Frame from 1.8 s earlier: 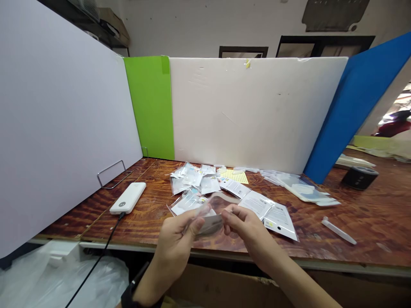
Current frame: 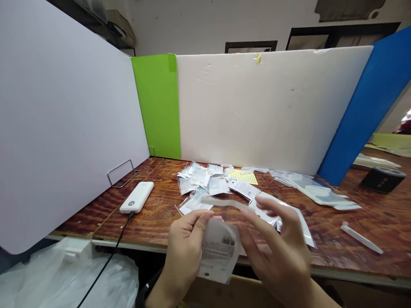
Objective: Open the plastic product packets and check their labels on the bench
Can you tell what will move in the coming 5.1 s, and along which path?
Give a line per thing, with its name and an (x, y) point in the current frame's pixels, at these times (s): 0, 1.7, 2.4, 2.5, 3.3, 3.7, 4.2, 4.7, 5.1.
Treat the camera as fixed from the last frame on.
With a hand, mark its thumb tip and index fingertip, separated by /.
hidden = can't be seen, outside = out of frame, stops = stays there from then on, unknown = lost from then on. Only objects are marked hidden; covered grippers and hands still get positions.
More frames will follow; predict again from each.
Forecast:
clear packet with white label card: (218, 248) (210, 241) (236, 275) (237, 277) (238, 280) (237, 284) (226, 269) (225, 272) (228, 264)
left hand: (210, 210)/(217, 215) (197, 199)/(196, 205) (216, 229)/(219, 223) (215, 229)/(220, 223) (200, 251)/(210, 255) (198, 253)/(210, 258) (210, 243)/(203, 243) (208, 240)/(200, 233) (214, 236)/(210, 232)

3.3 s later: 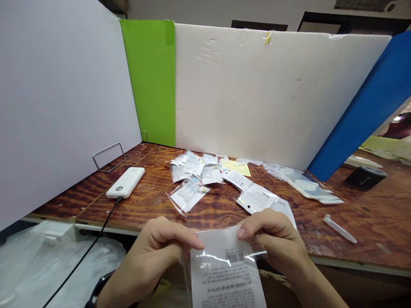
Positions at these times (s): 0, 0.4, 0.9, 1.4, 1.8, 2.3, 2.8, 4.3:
clear packet with white label card: (226, 272) (225, 277) (214, 260) (213, 264) (216, 255) (215, 250) (206, 247) hidden
clear packet with white label card: (188, 195) (188, 195) (188, 195) (188, 195) (188, 195) (188, 195) (188, 195) (203, 240)
left hand: (188, 240)/(198, 245) (186, 243)/(198, 249) (198, 233)/(191, 233) (197, 231)/(189, 223) (203, 226)/(200, 222) (199, 219)/(192, 211) (201, 214)/(194, 207) (196, 205)/(202, 196)
right hand: (243, 237)/(246, 239) (254, 239)/(244, 248) (236, 234)/(239, 233) (226, 223)/(229, 220) (212, 223)/(225, 215) (225, 215)/(229, 213) (217, 220)/(216, 222) (217, 217)/(213, 201)

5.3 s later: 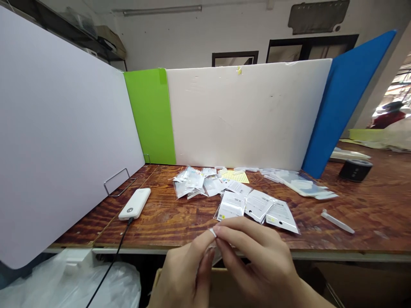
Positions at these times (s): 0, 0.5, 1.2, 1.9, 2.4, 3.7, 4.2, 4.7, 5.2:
clear packet with white label card: (215, 244) (199, 253) (199, 242) (213, 248) (215, 249) (209, 241) (206, 241) (227, 191) (239, 189)
left hand: (208, 254)/(221, 230) (191, 220)/(188, 218) (188, 211)/(183, 211) (198, 229)/(197, 218) (194, 246)/(197, 250) (197, 236)/(204, 219) (193, 225)/(197, 217) (205, 248)/(212, 254) (208, 246)/(212, 257)
right hand: (225, 239)/(213, 237) (278, 198)/(274, 203) (221, 217)/(216, 205) (225, 232)/(213, 226) (232, 234)/(225, 240) (211, 227)/(217, 218) (219, 225)/(213, 219) (232, 195)/(230, 193) (214, 189)/(210, 186)

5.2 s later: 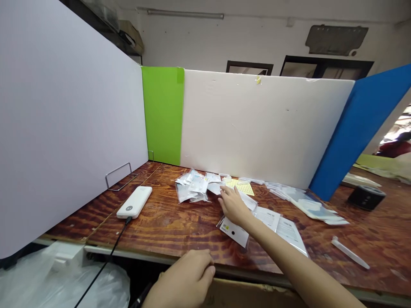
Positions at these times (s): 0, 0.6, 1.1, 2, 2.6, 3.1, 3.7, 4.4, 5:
clear packet with white label card: (217, 188) (229, 211) (240, 235) (256, 226) (233, 233) (233, 232) (245, 253) (244, 253) (248, 264)
left hand: (213, 263)/(217, 275) (237, 196)/(240, 200) (236, 200)/(237, 202) (240, 229)/(256, 209) (225, 205)/(227, 205) (225, 200)/(222, 204) (239, 221)/(237, 225) (234, 215)/(231, 216) (235, 223)/(234, 227)
right hand: (221, 198)/(216, 194) (241, 198)/(237, 183) (241, 216)/(237, 203) (260, 215)/(253, 209) (336, 205)/(334, 207) unknown

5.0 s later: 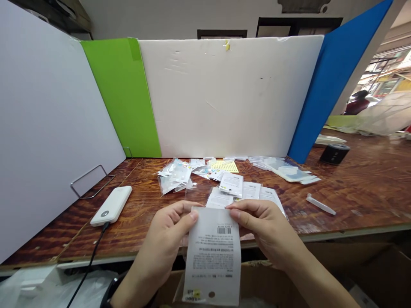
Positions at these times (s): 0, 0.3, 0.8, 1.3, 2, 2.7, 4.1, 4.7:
clear packet with white label card: (213, 254) (214, 246) (210, 254) (211, 258) (212, 252) (217, 244) (214, 191) (214, 191)
clear packet with white label card: (179, 174) (179, 174) (179, 174) (179, 174) (179, 174) (179, 174) (179, 174) (189, 189)
left hand: (205, 210)/(206, 213) (204, 212)/(207, 216) (197, 220)/(201, 207) (194, 228)/(194, 228) (196, 234)/(192, 230) (208, 223)/(206, 217) (198, 231)/(202, 243) (181, 202)/(161, 182)
right hand: (228, 209)/(221, 212) (229, 217)/(220, 212) (226, 220)/(215, 212) (232, 233)/(228, 227) (232, 230)/(231, 223) (213, 220)/(226, 212) (189, 201)/(188, 200) (197, 179)/(187, 171)

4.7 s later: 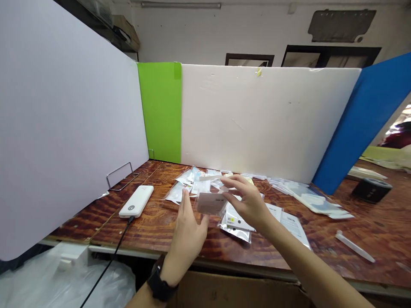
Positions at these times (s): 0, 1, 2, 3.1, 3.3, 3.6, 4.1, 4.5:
clear packet with white label card: (211, 198) (220, 215) (223, 238) (233, 237) (232, 237) (219, 242) (214, 237) (224, 267)
left hand: (206, 210)/(188, 187) (211, 219)/(218, 204) (220, 214)/(225, 209) (228, 242)/(246, 220) (228, 242)/(244, 222) (215, 214)/(213, 208) (211, 206)/(202, 206) (215, 220)/(210, 217)
right hand: (224, 191)/(216, 181) (235, 223)/(224, 205) (240, 220)/(235, 215) (251, 232)/(238, 226) (250, 233)/(236, 229) (313, 195)/(310, 197) (220, 307)/outside (242, 225)/(229, 226)

